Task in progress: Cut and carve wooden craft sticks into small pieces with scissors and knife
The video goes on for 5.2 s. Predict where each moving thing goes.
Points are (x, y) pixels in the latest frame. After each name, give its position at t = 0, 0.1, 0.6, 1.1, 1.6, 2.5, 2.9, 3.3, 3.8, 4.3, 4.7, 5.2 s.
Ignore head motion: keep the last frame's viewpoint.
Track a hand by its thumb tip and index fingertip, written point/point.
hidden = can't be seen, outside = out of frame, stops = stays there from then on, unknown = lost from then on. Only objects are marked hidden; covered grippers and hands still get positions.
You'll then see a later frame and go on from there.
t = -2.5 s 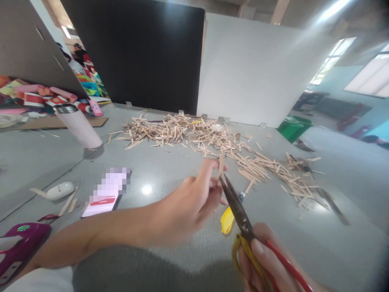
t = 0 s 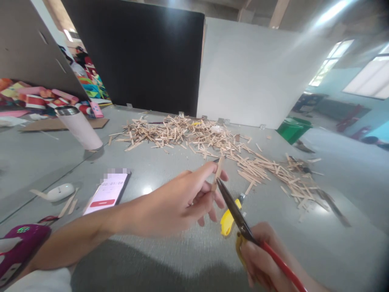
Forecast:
scissors with red and yellow handles: (247, 234) (247, 233) (245, 231) (244, 231) (246, 229) (249, 232) (253, 220) (252, 186) stops
yellow utility knife: (228, 219) (228, 219) (228, 219) (228, 219) (228, 219) (228, 219) (228, 219) (228, 219) (233, 214) (217, 174) (220, 189) (222, 193)
wooden craft stick: (218, 173) (218, 173) (217, 173) (217, 173) (218, 171) (219, 173) (218, 169) (221, 180) (203, 183) (205, 186) (207, 189) (206, 190)
left hand: (222, 196)/(224, 187) (222, 197)/(224, 187) (218, 194)/(223, 183) (215, 196)/(222, 179) (214, 193)/(219, 185) (213, 192)/(221, 189) (212, 178)/(221, 184) (219, 184)/(219, 189) (206, 186)/(206, 187) (207, 191)/(208, 191) (209, 197)/(212, 194) (210, 200)/(211, 192)
right hand: (243, 240)/(248, 254) (243, 238)/(249, 254) (231, 234)/(249, 261) (227, 233)/(251, 267) (237, 227)/(255, 271) (252, 241)/(252, 265) (251, 223)/(251, 249) (245, 187)/(258, 195) (245, 204)/(232, 201) (226, 194)/(224, 191) (219, 201)/(214, 197) (218, 201)/(212, 195)

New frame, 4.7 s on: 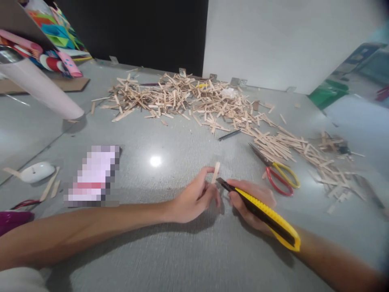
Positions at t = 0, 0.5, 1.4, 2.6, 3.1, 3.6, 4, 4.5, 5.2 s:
yellow utility knife: (263, 213) (250, 200) (253, 200) (247, 216) hidden hidden (275, 205) (263, 212) (267, 211)
wooden craft stick: (216, 174) (215, 175) (215, 177) (213, 175) (224, 179) (227, 187) stops
left hand: (219, 185)/(222, 179) (219, 188)/(221, 178) (221, 192)/(223, 177) (216, 184)/(222, 178) (220, 187)/(228, 188) (219, 191)/(227, 187) (218, 190)/(219, 191) (211, 194)/(217, 197) (209, 192)/(217, 193)
right hand: (233, 192)/(226, 187) (231, 191)/(223, 184) (230, 187)/(224, 185) (227, 202)/(218, 192) (244, 190)/(240, 173) (235, 181)/(230, 174) (232, 181)/(227, 173) (227, 187)/(221, 179) (228, 185)/(223, 176)

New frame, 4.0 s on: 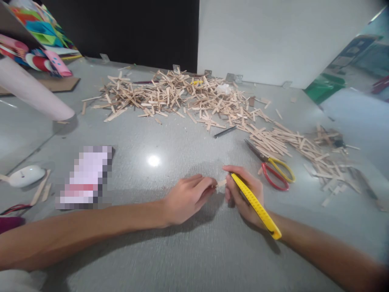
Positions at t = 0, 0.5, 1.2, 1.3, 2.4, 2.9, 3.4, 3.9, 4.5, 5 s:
yellow utility knife: (254, 203) (245, 209) (246, 207) (246, 208) (260, 211) (257, 211) (256, 212) (255, 217) (260, 204) (266, 201)
wooden craft stick: (221, 184) (219, 183) (219, 184) (219, 184) (212, 173) (211, 174) (211, 174) (212, 173) (221, 180) (216, 174)
left hand: (213, 188)/(214, 189) (206, 191)/(212, 195) (204, 190)/(212, 191) (202, 191)/(211, 191) (215, 185)/(216, 175) (215, 186)/(214, 180) (213, 187)/(215, 180) (214, 186)/(215, 176) (214, 187)/(221, 181) (210, 180)/(216, 177)
right hand: (226, 178)/(221, 170) (222, 185)/(216, 176) (223, 182)/(217, 174) (223, 183)/(216, 175) (226, 187)/(224, 181) (225, 189)/(222, 184) (225, 188)/(220, 186) (225, 195)/(217, 189) (232, 176)/(228, 168) (233, 182)/(233, 182)

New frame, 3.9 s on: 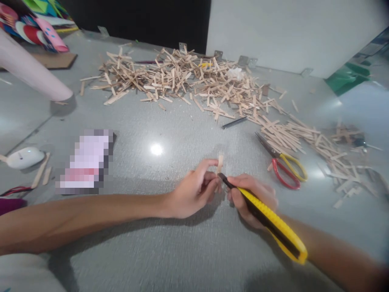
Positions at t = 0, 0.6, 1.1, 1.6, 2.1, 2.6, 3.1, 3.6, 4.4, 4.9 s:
yellow utility knife: (267, 217) (272, 204) (281, 202) (278, 199) (274, 210) (273, 210) (271, 203) (268, 203) (269, 204) (265, 209)
wooden craft stick: (219, 166) (229, 174) (224, 167) (224, 167) (224, 169) (227, 169) (231, 178) (228, 179) stops
left hand: (221, 180)/(223, 170) (221, 182)/(228, 176) (217, 174)/(223, 171) (218, 177)/(224, 173) (220, 175)/(224, 176) (217, 176)/(227, 175) (218, 181)/(227, 181) (218, 183)/(223, 185) (215, 182)/(217, 187) (214, 183)/(218, 188)
right hand: (232, 191)/(226, 184) (242, 171)/(238, 162) (244, 178)/(242, 178) (238, 177)/(237, 177) (237, 187)/(235, 185) (245, 185)/(245, 169) (239, 171)/(236, 169) (237, 173)/(232, 170) (240, 172)/(236, 170) (236, 177)/(231, 175)

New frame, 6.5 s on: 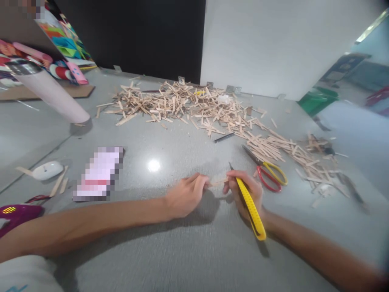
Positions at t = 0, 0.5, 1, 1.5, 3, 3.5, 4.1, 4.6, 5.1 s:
wooden craft stick: (217, 182) (223, 182) (233, 174) (216, 167) (227, 179) stops
left hand: (203, 185)/(206, 191) (222, 183)/(219, 192) (240, 178)/(239, 187) (231, 172)/(226, 176) (233, 200)/(239, 183) (234, 201)/(238, 182) (233, 203)/(239, 183) (228, 204)/(236, 188) (224, 205)/(234, 191)
right hand: (231, 179)/(225, 177) (242, 179)/(239, 175) (257, 189)/(256, 187) (260, 191)/(263, 181) unknown

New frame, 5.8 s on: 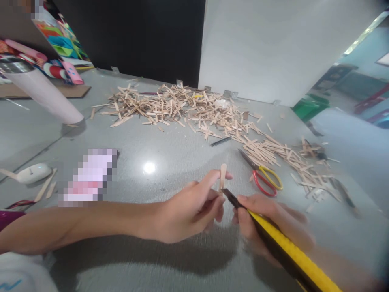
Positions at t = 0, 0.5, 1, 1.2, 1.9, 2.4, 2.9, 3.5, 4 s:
scissors with red and yellow handles: (258, 170) (258, 170) (258, 170) (258, 170) (258, 170) (257, 170) (254, 175) (245, 188) (241, 231)
yellow utility knife: hidden hidden hidden hidden (238, 211) (230, 201) stops
wooden craft stick: (222, 181) (224, 181) (223, 181) (223, 179) (218, 161) (216, 152) (214, 171) (193, 167) (193, 185)
left hand: (228, 202)/(232, 184) (221, 208)/(233, 184) (223, 206)/(233, 180) (227, 200)/(235, 179) (210, 181)/(204, 189) (199, 167)/(201, 163) (195, 157)/(197, 167) (187, 148)/(178, 158) (195, 167)/(187, 178)
right hand: (243, 208)/(236, 205) (245, 202)/(239, 204) (245, 209)/(238, 208) (246, 211)/(239, 212) (236, 181)/(224, 179) (255, 176)/(259, 182) unknown

